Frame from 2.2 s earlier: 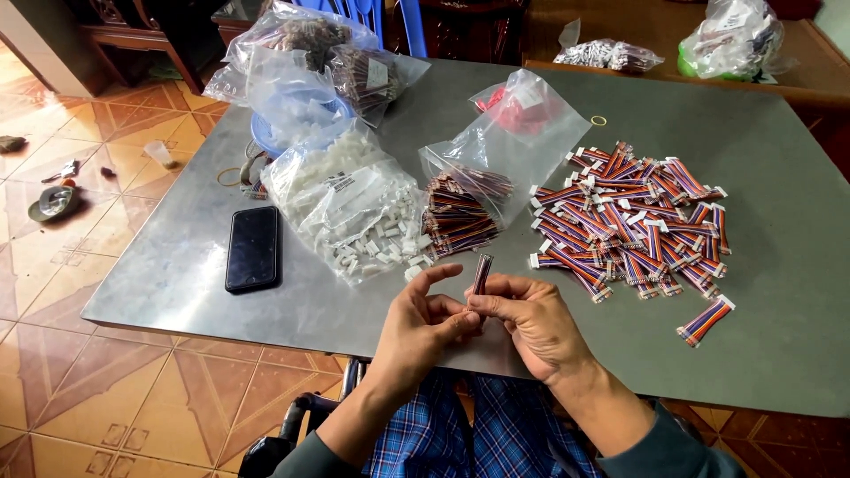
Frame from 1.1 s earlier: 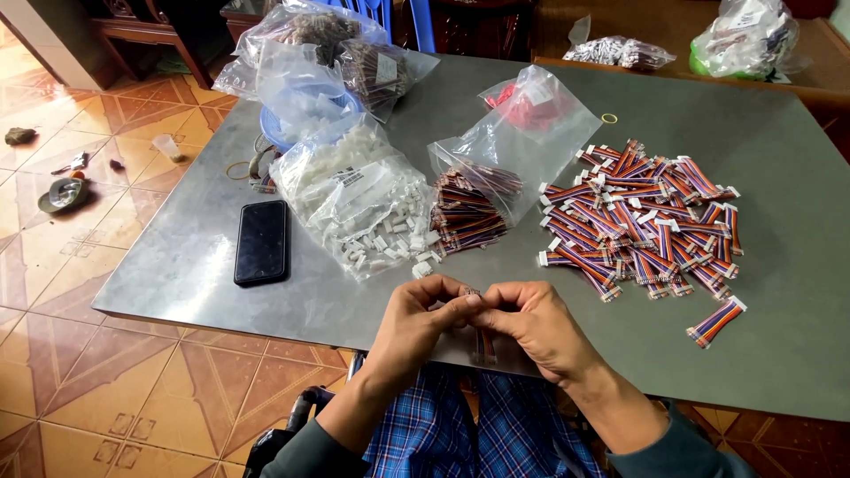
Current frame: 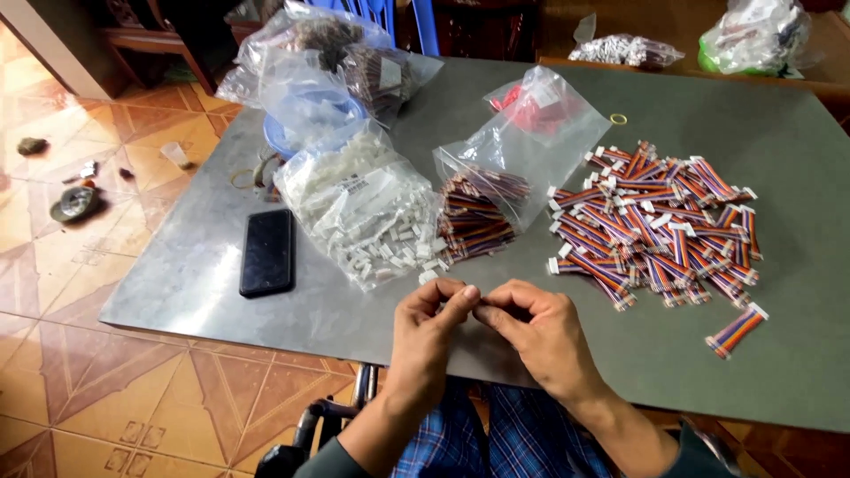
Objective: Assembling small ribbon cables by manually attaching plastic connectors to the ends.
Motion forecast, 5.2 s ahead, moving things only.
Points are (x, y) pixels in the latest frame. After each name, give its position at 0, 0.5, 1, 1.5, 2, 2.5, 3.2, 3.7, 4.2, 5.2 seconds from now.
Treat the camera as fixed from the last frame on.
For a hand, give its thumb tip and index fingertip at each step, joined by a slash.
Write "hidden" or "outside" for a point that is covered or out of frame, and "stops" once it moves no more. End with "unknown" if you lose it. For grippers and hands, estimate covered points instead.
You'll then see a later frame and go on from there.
striped ribbon cable: (483, 304) (480, 301) (503, 287) (500, 289) (495, 289) (491, 293) (496, 293) (496, 294) stops
small white plastic connector: (428, 276) (428, 276) (440, 278) (452, 281) (464, 283) (476, 284) (478, 288) (478, 290) (488, 302) (482, 300)
left hand: (477, 290)/(475, 304) (474, 290)/(471, 314) (429, 289)/(417, 275) (436, 288)/(426, 282) (470, 287)/(471, 278) (468, 282)/(477, 269) (473, 287)/(482, 273) (473, 289)/(480, 275) (479, 305)/(485, 282) (473, 303)/(482, 283)
right hand: (474, 308)/(476, 317) (477, 305)/(472, 314) (498, 292)/(500, 300) (495, 293)/(499, 302) (495, 293)/(498, 307) (491, 296)/(494, 306) (496, 296)/(496, 306) (495, 297)/(498, 310) (498, 307)/(506, 317) (490, 309)/(498, 316)

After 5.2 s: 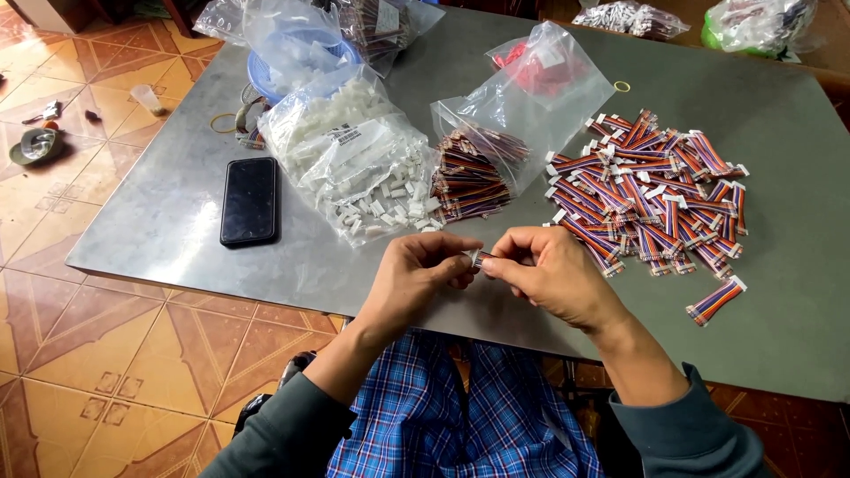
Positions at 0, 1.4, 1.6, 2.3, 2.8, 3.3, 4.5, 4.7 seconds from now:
striped ribbon cable: (491, 260) (486, 258) (481, 256) (484, 258) (489, 260) (483, 259) (533, 273) (540, 239)
striped ribbon cable: hidden hidden hidden hidden hidden hidden (482, 209) (478, 242)
small white plastic connector: (477, 259) (474, 252) (472, 252) (481, 254) (479, 252) (474, 247) (525, 238) (529, 225)
left hand: (466, 262)/(476, 244) (467, 257)/(475, 240) (464, 241)/(470, 251) (479, 246)/(481, 265) (470, 239)/(473, 262) (464, 238)/(469, 261) (463, 238)/(463, 210) (470, 270)/(461, 239)
right hand: (484, 269)/(491, 276) (485, 257)/(486, 262) (478, 256)/(477, 259) (480, 256)/(474, 269) (471, 266)/(472, 271) (474, 260)/(472, 276) (508, 255)/(502, 258) (526, 245)/(524, 241)

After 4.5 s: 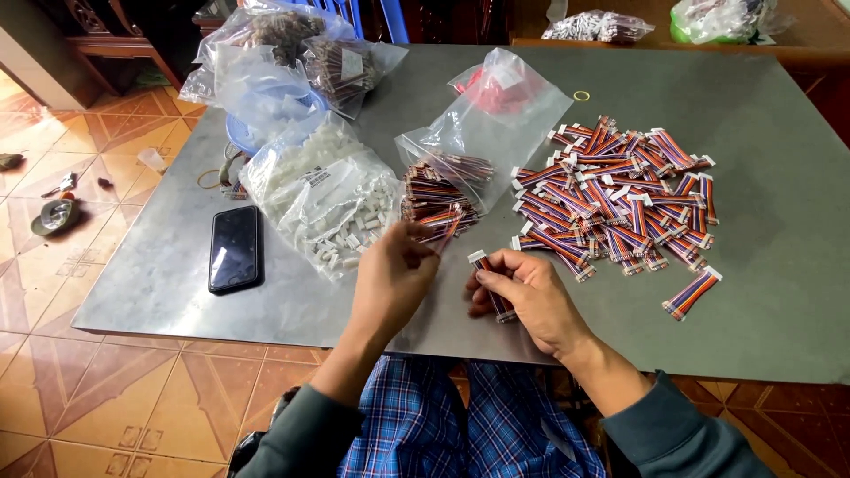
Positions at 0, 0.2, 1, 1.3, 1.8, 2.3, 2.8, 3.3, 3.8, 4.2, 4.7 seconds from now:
striped ribbon cable: (494, 288) (500, 255) (527, 260) stops
striped ribbon cable: (448, 231) (445, 264) (453, 265) (452, 260) (453, 257) (461, 275) (446, 310) (448, 320) (462, 321) (437, 278) (467, 253)
small white plastic connector: (477, 256) (485, 243) (498, 242) stops
left hand: (433, 261)/(431, 234) (438, 292)/(429, 262) (437, 289)/(431, 280) (445, 290)/(445, 288) (453, 291)/(451, 294) (458, 306)/(456, 307) (436, 274)/(438, 278) (442, 281)/(443, 284) (448, 282)/(445, 285) (427, 271)/(428, 279) (387, 276)/(382, 255)
right hand: (474, 272)/(469, 276) (491, 261)/(490, 257) (446, 259)/(451, 268) (459, 240)/(453, 261) (434, 281)/(437, 277) (442, 268)/(447, 274) (419, 297)/(435, 305) (426, 299)/(444, 309) (438, 309)/(446, 313) (429, 284)/(427, 292) (466, 255)/(466, 265)

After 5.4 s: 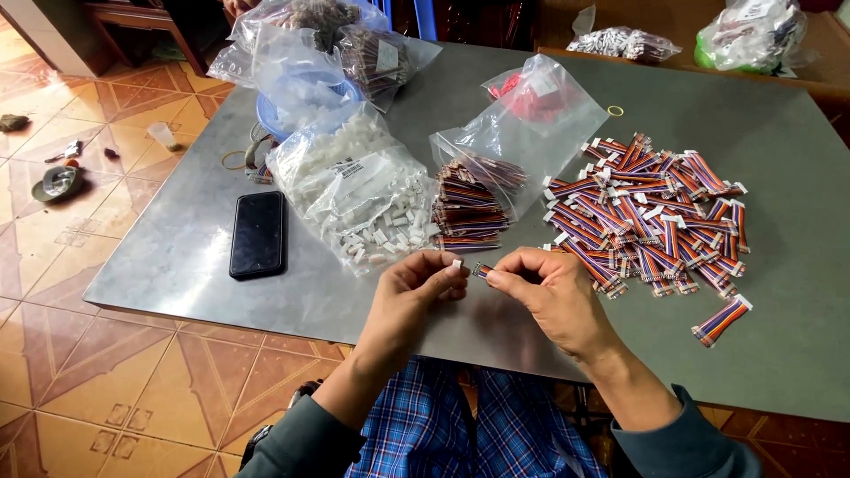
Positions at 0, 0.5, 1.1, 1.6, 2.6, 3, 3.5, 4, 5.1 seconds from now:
striped ribbon cable: (487, 272) (481, 275) (481, 278) (486, 279) (491, 293) (491, 273) (478, 277) (477, 280) (482, 272)
small white plastic connector: (457, 266) (463, 268) (467, 271) (472, 277) (477, 289) hidden hidden hidden hidden
left hand: (458, 267)/(461, 263) (457, 266)/(465, 255) (461, 267)/(469, 258) (467, 273)/(475, 263) (470, 292)/(476, 272) (459, 284)/(472, 272) (476, 272)/(477, 275) (472, 269)/(471, 278) (475, 269)/(477, 272)
right hand: (487, 277)/(490, 288) (483, 273)/(483, 291) (483, 275)/(485, 290) (491, 280)/(492, 296) (487, 294)/(490, 306) (482, 272)/(483, 285) (463, 283)/(467, 283) (469, 288)/(468, 294) (476, 275)/(477, 289)

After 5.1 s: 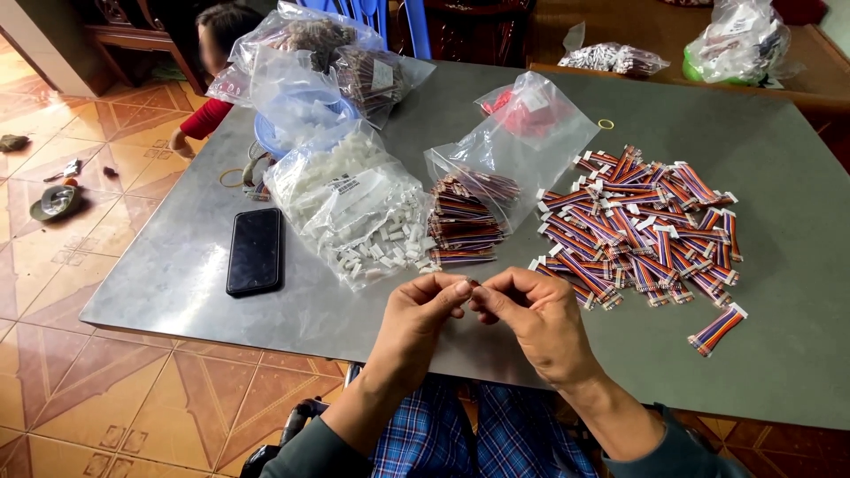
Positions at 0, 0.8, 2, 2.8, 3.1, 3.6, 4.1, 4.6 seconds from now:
striped ribbon cable: (477, 285) (493, 278) (482, 286) (484, 289) stops
small white plastic connector: hidden hidden (468, 281) (470, 286) (476, 291) stops
left hand: (469, 283)/(472, 286) (455, 292)/(457, 287) (462, 278)/(467, 271) (466, 281)/(472, 275) (471, 286)/(475, 277) (466, 301)/(472, 284) stops
right hand: (470, 289)/(472, 303) (490, 277)/(491, 286) (481, 289)/(481, 298) (488, 290)/(487, 303) (488, 298)/(490, 311) (480, 302)/(485, 310) stops

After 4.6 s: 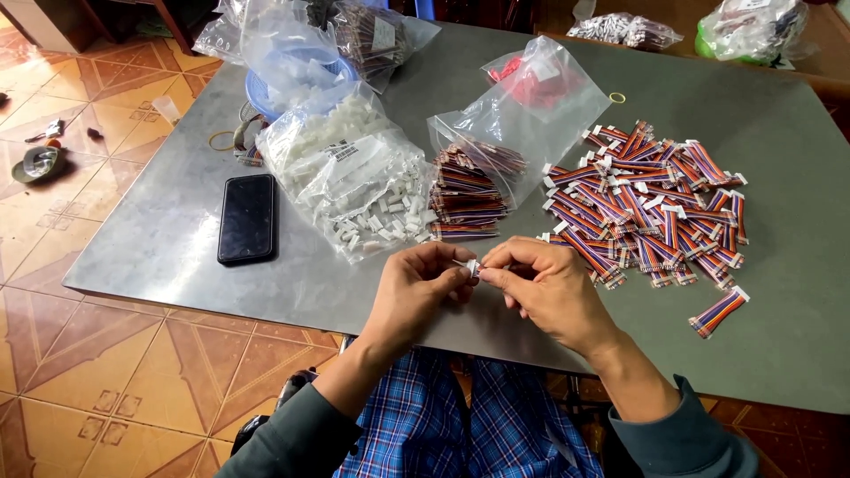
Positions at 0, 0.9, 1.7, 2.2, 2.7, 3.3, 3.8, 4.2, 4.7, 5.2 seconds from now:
striped ribbon cable: (486, 271) (493, 270) (488, 272) (485, 271) (485, 270) (482, 262) (496, 295) (498, 297) (506, 296) (499, 288)

